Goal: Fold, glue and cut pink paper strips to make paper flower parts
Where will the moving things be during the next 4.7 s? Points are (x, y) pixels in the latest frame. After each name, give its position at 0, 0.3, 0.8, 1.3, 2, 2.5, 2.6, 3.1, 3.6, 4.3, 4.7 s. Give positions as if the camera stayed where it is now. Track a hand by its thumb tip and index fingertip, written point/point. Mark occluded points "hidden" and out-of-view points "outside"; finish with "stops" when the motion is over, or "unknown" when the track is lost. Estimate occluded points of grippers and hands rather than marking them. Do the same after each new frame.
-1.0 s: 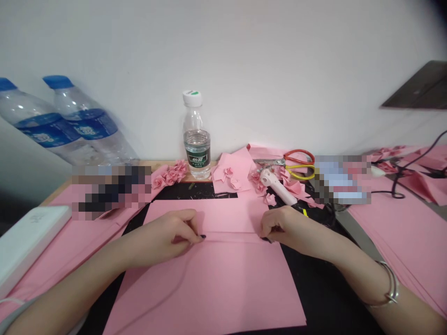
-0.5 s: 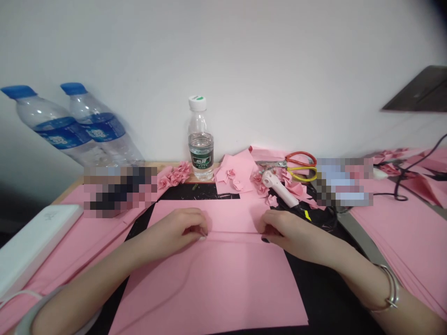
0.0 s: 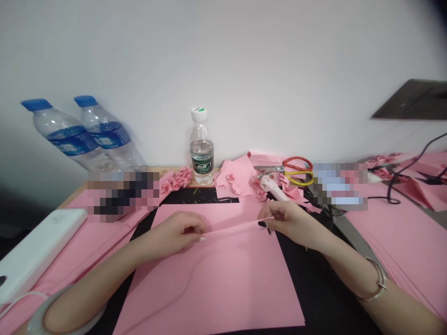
folded pink paper strip: (229, 232) (232, 236) (232, 236) (234, 224) (230, 228) (228, 234) (226, 228) (219, 219) (213, 217) (215, 223) (216, 223)
white hot glue gun: (273, 188) (273, 188) (273, 188) (273, 188) (273, 188) (273, 188) (273, 188) (278, 185) (285, 180) (260, 203) (258, 205)
left hand: (203, 236)/(198, 243) (219, 248)/(212, 259) (218, 248)/(206, 256) (215, 239)/(211, 245) (211, 224)/(192, 238) (208, 229)/(198, 239) (207, 229)/(192, 238) (205, 223)/(193, 233) (205, 222)/(195, 234) (212, 225)/(208, 237) (213, 225)/(212, 238)
right hand: (263, 223)/(264, 225) (257, 226)/(258, 226) (250, 224)/(258, 228) (263, 220)/(259, 214) (258, 219)/(272, 228) (261, 211)/(264, 214) (272, 196)/(271, 194) (281, 194)/(280, 187) (279, 194)/(280, 195) (254, 215)/(264, 228) (254, 216)/(262, 229)

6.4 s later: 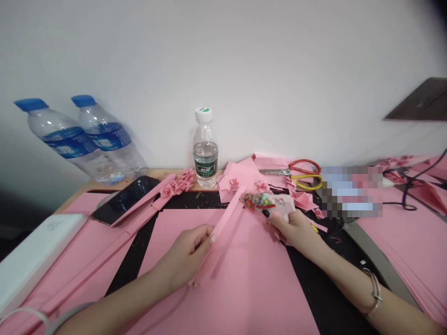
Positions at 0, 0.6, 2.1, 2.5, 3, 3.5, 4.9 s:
white hot glue gun: (272, 204) (274, 202) (277, 199) (278, 198) (280, 198) (276, 202) (272, 204)
right hand: (267, 214)/(279, 236) (269, 211)/(281, 234) (270, 207)/(280, 231) (271, 205)/(281, 230) (272, 204)/(281, 228) (269, 211)/(278, 232) (268, 215)/(281, 239)

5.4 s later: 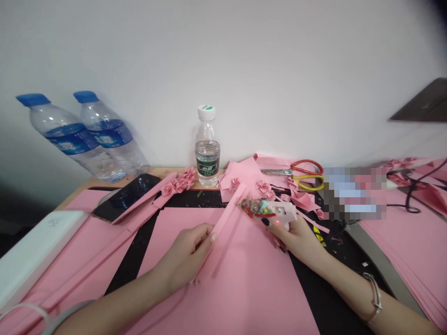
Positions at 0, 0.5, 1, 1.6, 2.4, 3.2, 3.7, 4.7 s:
white hot glue gun: (272, 211) (268, 219) (267, 220) (264, 227) (262, 231) (267, 223) (268, 226) (261, 233)
right hand: (268, 222)/(276, 237) (268, 229)/(280, 242) (266, 230)/(277, 244) (265, 237)/(278, 247) (262, 241)/(275, 251) (266, 234)/(276, 248) (265, 236)/(272, 245) (261, 244)/(272, 254)

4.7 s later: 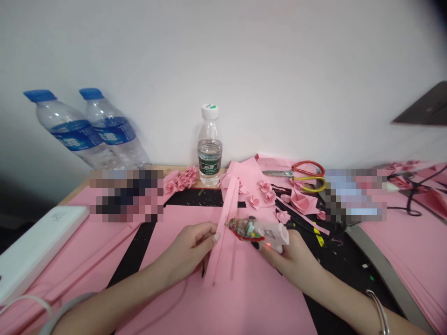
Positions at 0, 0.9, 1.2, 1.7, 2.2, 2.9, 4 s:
white hot glue gun: (262, 232) (261, 237) (259, 239) (260, 237) (261, 236) (261, 236) (257, 245)
right hand: (262, 243)/(272, 253) (258, 248)/(271, 257) (258, 251)/(271, 259) (256, 249)/(269, 258) (259, 249)/(265, 258) (259, 248)/(266, 259) (257, 260)/(270, 265)

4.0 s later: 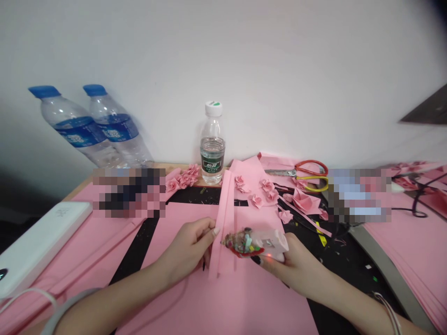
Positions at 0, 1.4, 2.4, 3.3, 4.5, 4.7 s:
folded pink paper strip: (223, 221) (222, 221) (223, 223) (215, 265) (234, 246) (234, 249)
white hot glue gun: (259, 244) (256, 261) (280, 220) (270, 203) (276, 211) (276, 211)
left hand: (223, 227)/(215, 243) (222, 227)/(211, 242) (227, 231)/(216, 242) (202, 267)/(189, 267) (208, 240)/(211, 254) (201, 248)/(206, 261)
right hand: (259, 258)/(273, 264) (262, 276)/(268, 279) (272, 230)/(274, 237) (281, 219)/(271, 218) (267, 242)/(266, 254) (269, 243)/(273, 262)

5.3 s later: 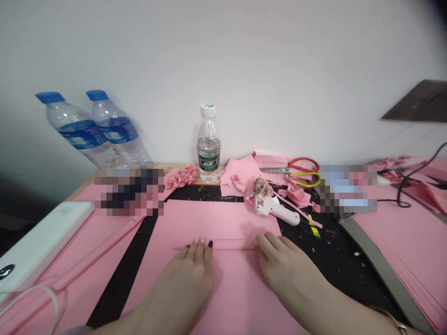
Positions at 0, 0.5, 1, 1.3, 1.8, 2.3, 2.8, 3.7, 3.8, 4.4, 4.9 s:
folded pink paper strip: (226, 245) (226, 244) (226, 244) (225, 243) (225, 243) (216, 243) (222, 244) (226, 244) stops
left hand: (191, 269)/(210, 249) (196, 276)/(210, 249) (196, 278)/(211, 248) (200, 273)/(213, 245) (204, 269)/(221, 244) (184, 267)/(202, 242) (182, 270)/(200, 242) (188, 263)/(199, 241) (193, 263)/(201, 244) (209, 265)/(224, 242) (205, 262)/(223, 239)
right hand: (266, 251)/(262, 261) (275, 258)/(261, 261) (254, 263)/(250, 255) (234, 276)/(234, 243) (225, 276)/(227, 242) (235, 270)/(228, 239) (252, 263)/(243, 239) (287, 261)/(270, 252) (278, 259)/(267, 254) (218, 277)/(226, 238) (236, 275)/(242, 236)

